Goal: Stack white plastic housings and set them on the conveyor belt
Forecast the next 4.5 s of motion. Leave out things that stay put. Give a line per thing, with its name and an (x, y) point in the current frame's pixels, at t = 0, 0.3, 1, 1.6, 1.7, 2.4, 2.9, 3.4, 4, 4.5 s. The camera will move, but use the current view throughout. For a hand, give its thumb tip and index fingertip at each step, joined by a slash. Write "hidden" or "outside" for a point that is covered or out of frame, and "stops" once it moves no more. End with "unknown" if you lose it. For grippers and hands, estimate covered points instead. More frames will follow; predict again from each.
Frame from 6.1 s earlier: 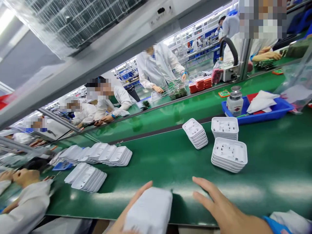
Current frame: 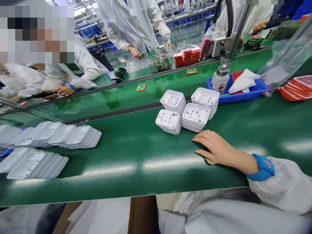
stack of white plastic housings: hidden hidden (196, 143) (197, 160) (197, 161) (199, 165) (192, 160) (183, 160) (184, 158) (196, 161)
right hand: (197, 151)/(192, 142) (203, 176)/(191, 140) (205, 157)/(198, 128) (200, 176)/(199, 132) (199, 175)/(198, 131) (200, 180)/(198, 137) (202, 175)/(194, 136) (199, 180)/(187, 137) (199, 165)/(181, 147) (200, 170)/(186, 141)

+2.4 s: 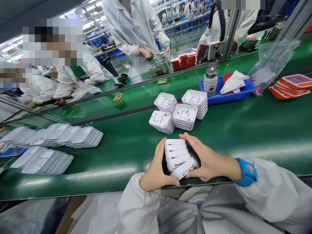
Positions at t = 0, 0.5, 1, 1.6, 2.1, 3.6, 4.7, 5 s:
stack of white plastic housings: (178, 158) (173, 153) (170, 156) (164, 151) (173, 153) (172, 166) (99, 159) (67, 154)
left hand: (181, 185)/(165, 139) (182, 181)/(159, 139) (173, 171)/(165, 144) (152, 169)/(155, 145) (166, 157)/(172, 150) (167, 161)/(181, 154) (112, 161)/(96, 153) (127, 147)/(114, 137)
right hand: (186, 175)/(183, 134) (189, 171)/(180, 134) (189, 176)/(176, 135) (178, 158)/(168, 144) (179, 162)/(171, 138) (176, 178)/(177, 142) (171, 183)/(169, 168) (170, 183)/(167, 167)

